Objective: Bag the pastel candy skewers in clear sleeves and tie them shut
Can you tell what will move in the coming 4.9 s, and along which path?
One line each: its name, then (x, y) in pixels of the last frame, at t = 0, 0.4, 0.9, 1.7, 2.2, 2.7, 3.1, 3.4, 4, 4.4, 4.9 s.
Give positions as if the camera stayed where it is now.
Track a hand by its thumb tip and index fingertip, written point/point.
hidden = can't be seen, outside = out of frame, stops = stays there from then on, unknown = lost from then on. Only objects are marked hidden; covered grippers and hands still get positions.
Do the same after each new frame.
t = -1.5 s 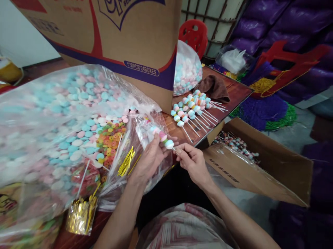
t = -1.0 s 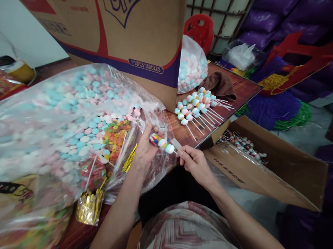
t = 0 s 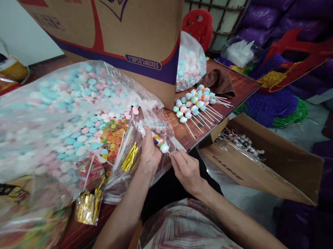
pastel candy skewer: (158, 141) (156, 137) (149, 129) (138, 134) (89, 159) (103, 146) (117, 142) (137, 138) (136, 137) (144, 137) (153, 133)
clear printed sleeve: (153, 137) (155, 135) (149, 129) (140, 135) (90, 161) (103, 148) (118, 143) (137, 138) (136, 137) (144, 137) (153, 134)
gold twist tie: hidden hidden hidden hidden hidden hidden (130, 156) (133, 151) (131, 151) (143, 155) (149, 148)
left hand: (148, 122)/(155, 131) (162, 125)/(162, 132) (166, 135)/(170, 136) (152, 142)/(157, 140) (102, 166)/(105, 170) (109, 159)/(108, 163) (120, 154)/(120, 157) (134, 154)/(135, 156) (135, 150)/(134, 154) (144, 152)/(139, 158) (151, 148)/(150, 148)
right hand: (172, 155)/(169, 161) (172, 150)/(170, 157) (168, 150)/(167, 159) (156, 150)/(157, 157) (127, 166)/(131, 176) (138, 157)/(137, 161) (132, 155)/(133, 161) (135, 152)/(141, 157) (141, 150)/(145, 153) (144, 152)/(150, 154) (151, 146)/(157, 151)

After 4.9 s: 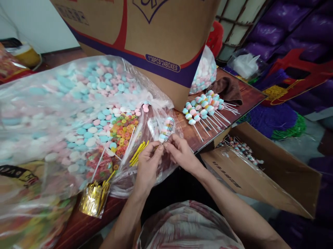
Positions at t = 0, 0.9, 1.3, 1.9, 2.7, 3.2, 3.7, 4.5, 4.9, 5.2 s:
pastel candy skewer: (166, 130) (164, 162) (191, 125) (271, 138) hidden hidden hidden hidden hidden hidden
clear printed sleeve: (166, 131) (165, 161) (191, 126) (271, 137) hidden hidden hidden hidden hidden hidden
gold twist tie: (162, 144) (176, 138) (193, 149) hidden hidden hidden hidden hidden hidden hidden
clear printed sleeve: hidden hidden hidden hidden (165, 134) (162, 138) (169, 138) (184, 134) (184, 135) (180, 134)
left hand: (164, 145)/(162, 145) (161, 132)/(176, 141) (197, 141)/(191, 136) (171, 134)/(168, 126) (166, 134)/(161, 128) (150, 136)/(155, 130) (165, 132)/(166, 134) (187, 127)/(183, 128) (183, 127)/(179, 129) (175, 126)/(170, 128)
right hand: (164, 143)/(169, 148) (183, 139)/(181, 147) (205, 145)/(200, 155) (240, 136)/(237, 135) (171, 146)/(164, 142) (169, 143)/(171, 142) (182, 136)/(177, 138) (190, 134)/(189, 137) (193, 131)/(192, 144) (190, 133)/(192, 144)

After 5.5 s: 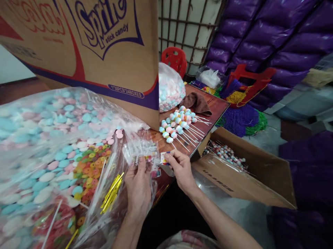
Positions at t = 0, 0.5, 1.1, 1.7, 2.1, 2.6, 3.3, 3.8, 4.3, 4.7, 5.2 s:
pastel candy skewer: (165, 134) (165, 134) (176, 147) (175, 160) (173, 159) (174, 159) (168, 164) (165, 165) (160, 166) (157, 170) (157, 168)
clear printed sleeve: (155, 159) (150, 155) (145, 152) (150, 159) (147, 158) (146, 159) (150, 163) (149, 162) (147, 162) (148, 160) (149, 160)
left hand: (146, 155)/(145, 157) (137, 155)/(138, 156) (133, 155)/(136, 156) (140, 152)/(137, 154) (139, 150)/(135, 156) (137, 154)/(139, 157) (141, 153)/(139, 156) (140, 154)/(138, 157) (139, 150)/(150, 153) (145, 149)/(154, 156) (154, 152)/(157, 158)
right hand: (165, 154)/(169, 162) (175, 144)/(175, 148) (195, 156)/(192, 159) (200, 162)/(197, 165) (198, 162)/(196, 166) (199, 163)/(197, 165) (192, 169)/(190, 172) (190, 170)/(188, 177) (185, 174)/(181, 177) (175, 185)/(174, 192) (172, 185)/(171, 192)

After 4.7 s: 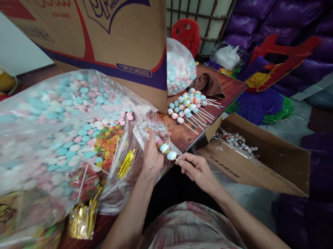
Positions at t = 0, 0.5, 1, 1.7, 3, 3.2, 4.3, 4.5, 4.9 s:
pastel candy skewer: (163, 147) (163, 146) (164, 143) (163, 146) (160, 145) (159, 143) stops
left hand: (152, 127)/(160, 134) (160, 130)/(163, 136) (169, 135)/(170, 136) (162, 132)/(166, 137) (163, 135)/(168, 138) (165, 136)/(169, 138) (155, 131)/(159, 135) (154, 131)/(161, 136) (156, 133)/(164, 139)
right hand: (179, 159)/(178, 165) (177, 159)/(176, 166) (178, 156)/(175, 160) (178, 157)/(176, 163) (175, 154)/(171, 159) (172, 156)/(167, 156) (166, 152)/(169, 159) (164, 151)/(165, 155) (164, 150)/(166, 159)

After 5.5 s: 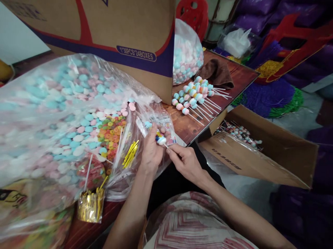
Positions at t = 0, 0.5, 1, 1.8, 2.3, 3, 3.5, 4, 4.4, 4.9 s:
pastel candy skewer: (156, 133) (158, 127) (156, 128) (157, 128) (157, 126) (161, 118) (162, 120) (161, 117) (159, 119) (156, 123)
clear printed sleeve: (155, 132) (158, 127) (156, 128) (157, 128) (157, 126) (163, 123) (164, 125) (163, 122) (162, 124) (160, 127)
left hand: (156, 121)/(159, 127) (163, 124)/(168, 127) (159, 123)/(164, 127) (161, 122)/(168, 129) (164, 123)/(170, 130) (164, 131)/(163, 129) (161, 133)/(166, 131) (161, 133)/(162, 133) (159, 132)/(163, 130) (157, 135)/(161, 136)
right hand: (169, 150)/(174, 161) (172, 143)/(169, 149) (170, 146)/(165, 135) (173, 146)/(165, 136) (174, 144)/(165, 134) (175, 145)/(174, 153) (175, 146)/(174, 153) (175, 142)/(174, 149) (174, 145)/(172, 150) (173, 146)/(171, 153)

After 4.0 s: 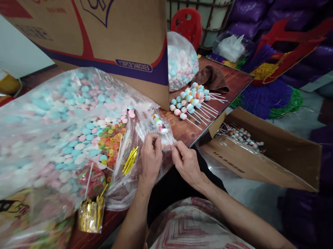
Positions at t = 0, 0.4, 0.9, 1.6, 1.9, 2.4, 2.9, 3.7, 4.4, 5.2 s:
pastel candy skewer: (159, 123) (158, 125) (155, 129) (156, 129) (153, 133) (152, 129) (149, 133) (138, 135) (93, 155) (102, 153)
clear printed sleeve: (162, 128) (161, 130) (159, 133) (160, 133) (156, 137) (154, 133) (153, 136) (140, 136) (94, 157) (102, 154)
left hand: (161, 139)/(162, 139) (158, 138)/(162, 135) (157, 141)/(160, 142) (156, 146)/(156, 150) (164, 144)/(158, 141) (166, 149)/(167, 152) (147, 137)/(156, 140) (157, 145)/(160, 146) (103, 168)/(106, 175) (110, 166)/(106, 168)
right hand: (173, 147)/(173, 154) (173, 150)/(172, 156) (172, 152)/(170, 158) (171, 149)/(168, 154) (168, 152)/(165, 151) (169, 151)/(167, 157) (168, 152)/(166, 156) (158, 148)/(160, 158) (136, 151)/(134, 156) (135, 152)/(133, 155)

